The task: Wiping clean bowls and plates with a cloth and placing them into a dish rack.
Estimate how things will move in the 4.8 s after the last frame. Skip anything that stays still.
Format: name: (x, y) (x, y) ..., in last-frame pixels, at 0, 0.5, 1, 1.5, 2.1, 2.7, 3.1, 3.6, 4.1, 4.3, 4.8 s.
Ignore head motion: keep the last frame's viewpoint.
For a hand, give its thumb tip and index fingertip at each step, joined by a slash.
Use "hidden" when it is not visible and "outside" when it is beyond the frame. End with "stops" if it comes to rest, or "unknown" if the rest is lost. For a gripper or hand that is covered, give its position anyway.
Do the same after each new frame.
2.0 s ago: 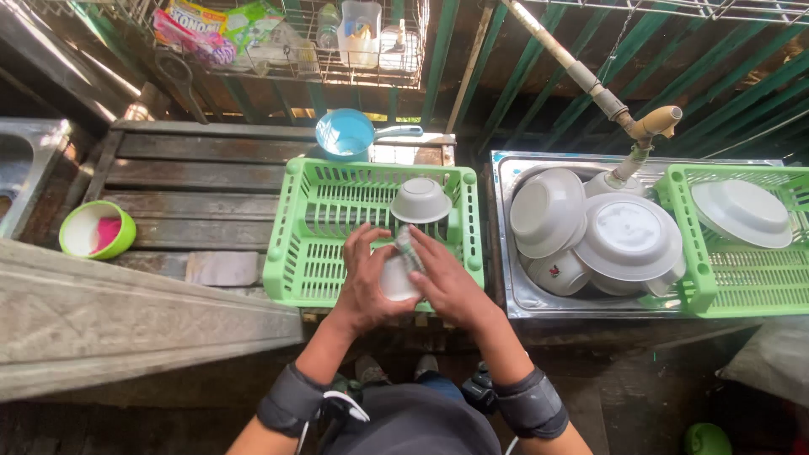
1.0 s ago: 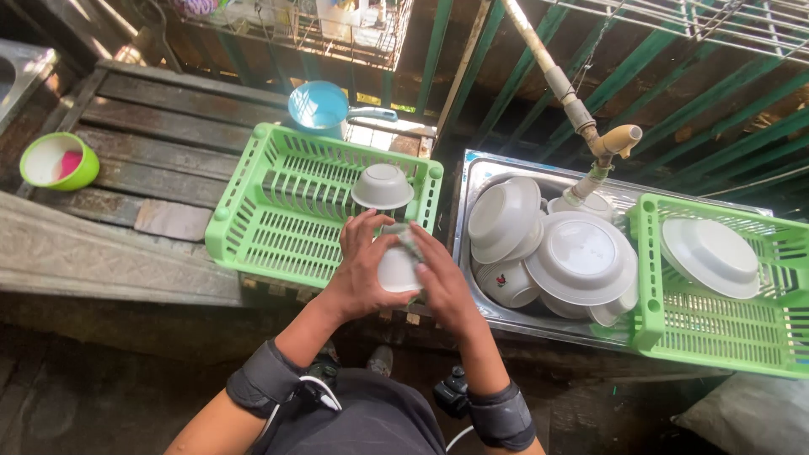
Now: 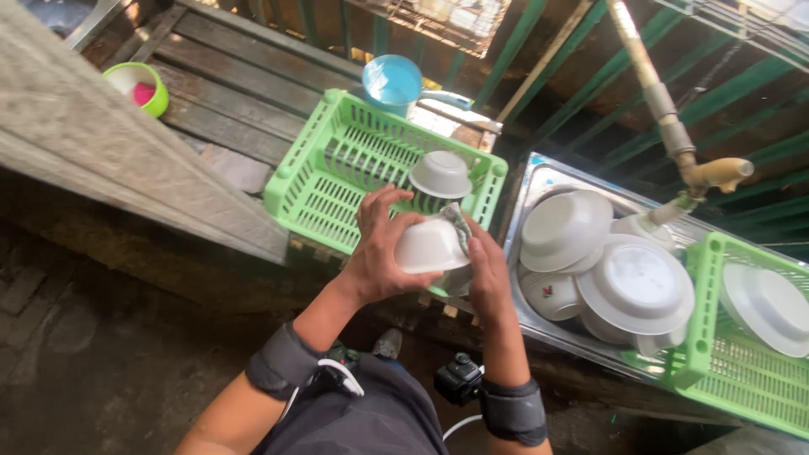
white bowl with rooster print: (431, 246) (389, 205) (374, 193) (377, 201) (427, 203) (454, 200) (443, 201) (415, 209) (420, 205) (422, 213) (417, 213)
grey-green dish cloth: (456, 236) (419, 233) (395, 215) (409, 225) (447, 233) (463, 236) (460, 231) (435, 233) (447, 243) (446, 254) (431, 243)
left hand: (436, 274)/(419, 224) (381, 227)/(371, 182) (372, 215)/(363, 175) (374, 229)/(365, 180) (415, 232)/(411, 181) (443, 223)/(433, 182) (434, 224)/(422, 183) (421, 227)/(411, 189) (403, 206)/(395, 180) (397, 194)/(399, 183) (431, 214)/(429, 185)
right hand: (473, 239)/(459, 214) (455, 200)/(431, 183) (415, 178)/(399, 166) (433, 189)/(421, 174) (491, 194)/(462, 179) (515, 185)/(477, 179) (503, 190)/(471, 179) (439, 204)/(430, 176) (464, 197)/(451, 178) (460, 198)/(453, 178) (448, 212)/(433, 181)

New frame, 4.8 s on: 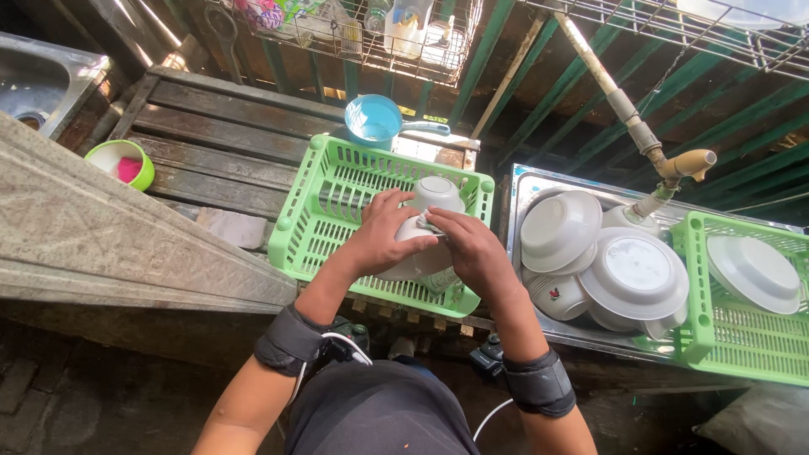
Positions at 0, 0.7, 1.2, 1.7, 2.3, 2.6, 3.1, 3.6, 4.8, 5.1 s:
white bowl with rooster print: (417, 246) (441, 242) (417, 211) (405, 227) (385, 234) (383, 240) (399, 243) (414, 240) (400, 242) (413, 247)
grey-green dish cloth: (437, 274) (453, 277) (444, 267) (420, 283) (411, 273) (420, 258) (422, 210) (433, 185) (427, 205) (414, 218)
left hand: (431, 245)/(422, 215) (419, 239)/(410, 215) (369, 197)/(385, 198) (362, 216)/(375, 215) (389, 255)/(361, 222) (380, 246)/(358, 225) (381, 230)/(376, 229) (392, 244)/(386, 237) (397, 265)/(389, 219) (407, 275)/(403, 223)
right hand: (447, 241)/(429, 216) (493, 222)/(467, 197) (460, 222)/(451, 199) (462, 239)/(439, 225) (397, 307)/(389, 296) (434, 257)/(438, 266) (431, 221)/(427, 208) (439, 206)/(436, 187) (431, 236)/(420, 207) (433, 235)/(427, 194)

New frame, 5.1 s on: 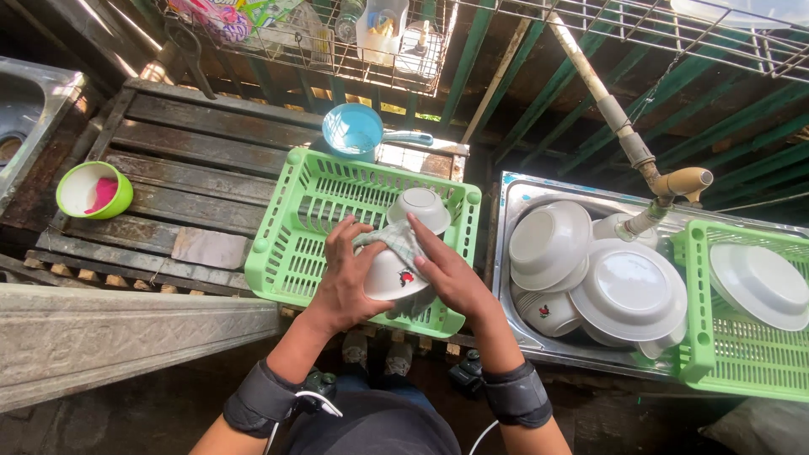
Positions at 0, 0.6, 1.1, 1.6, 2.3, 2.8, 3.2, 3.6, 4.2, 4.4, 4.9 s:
white bowl with rooster print: (397, 273) (391, 274) (392, 276) (402, 284) (379, 301) (364, 304) (347, 315) (372, 313) (404, 324) (395, 330) (386, 312)
grey-green dish cloth: (397, 243) (404, 263) (404, 261) (407, 256) (405, 267) (403, 283) (380, 302) (390, 298) (427, 346) (420, 335) (407, 332)
left hand: (391, 302)/(385, 249) (396, 296)/(382, 250) (396, 300)/(382, 252) (402, 309)/(393, 260) (394, 318)/(372, 274) (363, 331)/(346, 285) (360, 337)/(345, 293) (366, 338)/(354, 291) (404, 351)/(386, 310) (407, 351)/(386, 310) (396, 339)/(378, 298)
right hand: (417, 262)/(411, 217) (407, 267)/(389, 238) (413, 276)/(399, 239) (423, 279)/(411, 242) (393, 307)/(374, 269) (390, 300)/(386, 268) (351, 332)/(353, 284) (403, 301)/(387, 275) (441, 313)/(423, 283) (426, 358)/(407, 305) (417, 340)/(401, 294)

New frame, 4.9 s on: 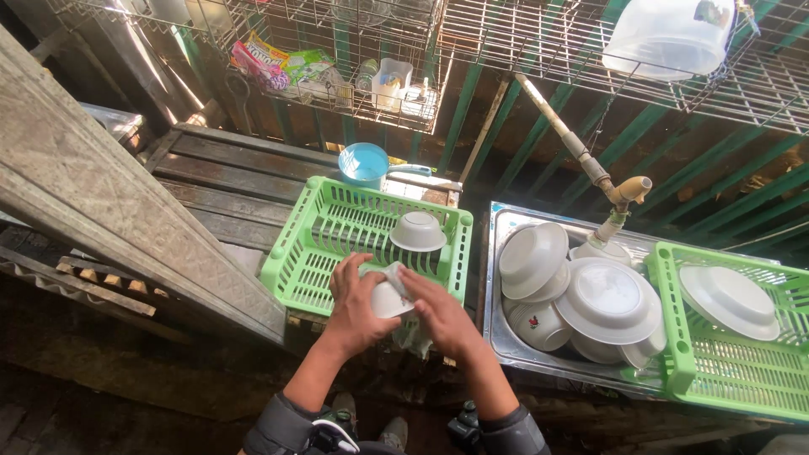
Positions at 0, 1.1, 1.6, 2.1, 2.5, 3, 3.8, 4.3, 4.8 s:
white bowl with rooster print: (389, 294) (420, 299) (388, 304) (382, 301) (368, 303) (374, 305) (399, 295) (405, 293) (408, 291)
grey-green dish cloth: (407, 303) (437, 321) (403, 281) (400, 283) (389, 289) (393, 282) (421, 250) (433, 271) (430, 259)
left hand: (396, 320)/(382, 281) (416, 324)/(401, 286) (411, 321)/(382, 284) (383, 321)/(370, 277) (370, 318)/(362, 281) (361, 316)/(359, 281) (375, 261)/(387, 248) (384, 261)/(397, 253) (384, 259)/(399, 258)
right hand: (416, 305)/(403, 274) (459, 295)/(435, 270) (400, 321)/(389, 291) (411, 281)/(406, 246) (389, 295)/(380, 273) (410, 280)/(397, 277) (442, 285)/(434, 260) (438, 281)/(436, 258) (439, 276)/(435, 254)

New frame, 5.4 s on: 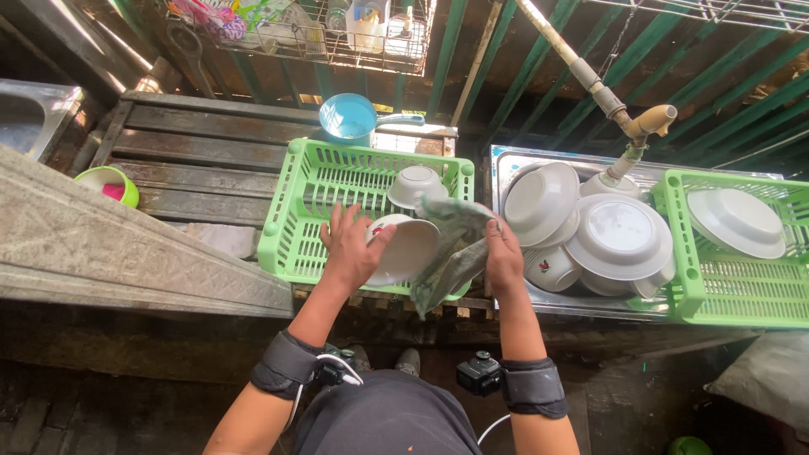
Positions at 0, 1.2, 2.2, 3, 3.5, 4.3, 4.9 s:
white bowl with rooster print: (402, 249) (424, 261) (435, 266) (397, 254) (406, 252) (392, 253) (389, 252)
grey-green dish cloth: (451, 250) (440, 258) (457, 262) (403, 241) (426, 265) (405, 232) (399, 231)
left hand: (392, 230)/(374, 230) (441, 289)/(415, 241) (416, 276)/(413, 245) (422, 272)/(384, 235) (417, 275)/(382, 235) stops
right hand: (492, 221)/(478, 210) (431, 279)/(426, 232) (462, 262)/(462, 236) (418, 274)/(405, 235) (439, 266)/(430, 234) (431, 279)/(415, 232) (424, 275)/(407, 232)

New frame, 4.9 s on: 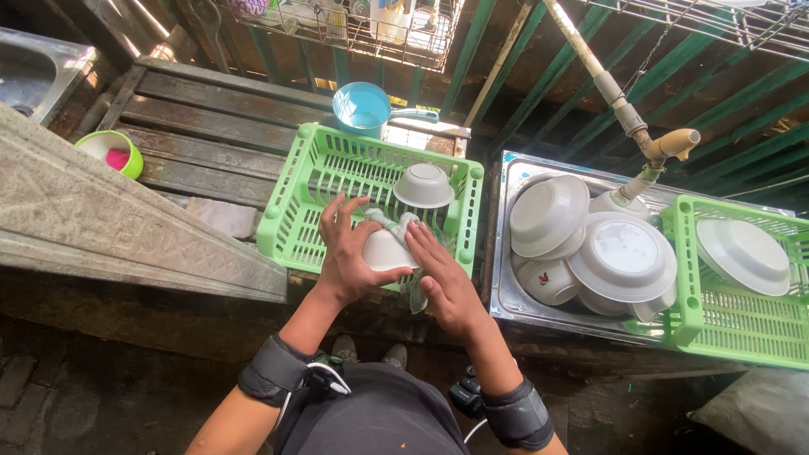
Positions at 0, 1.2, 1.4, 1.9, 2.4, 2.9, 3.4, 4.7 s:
white bowl with rooster print: (388, 252) (420, 273) (431, 274) (417, 266) (391, 261) (383, 257) (366, 259) (343, 261)
grey-green dish cloth: (401, 231) (429, 306) (434, 310) (436, 305) (416, 255) (421, 272) (391, 243) (360, 242)
left hand: (412, 273)/(380, 232) (411, 301)/(406, 252) (395, 288)/(409, 246) (399, 269)/(396, 239) (403, 285)/(378, 237) (392, 281)/(361, 239) (385, 285)/(358, 233) (368, 283)/(337, 235)
right hand: (421, 279)/(408, 233) (440, 296)/(438, 242) (454, 287)/(458, 245) (461, 285)/(446, 240) (444, 286)/(414, 246) (434, 279)/(415, 245) (400, 271)/(397, 240) (347, 288)/(345, 241)

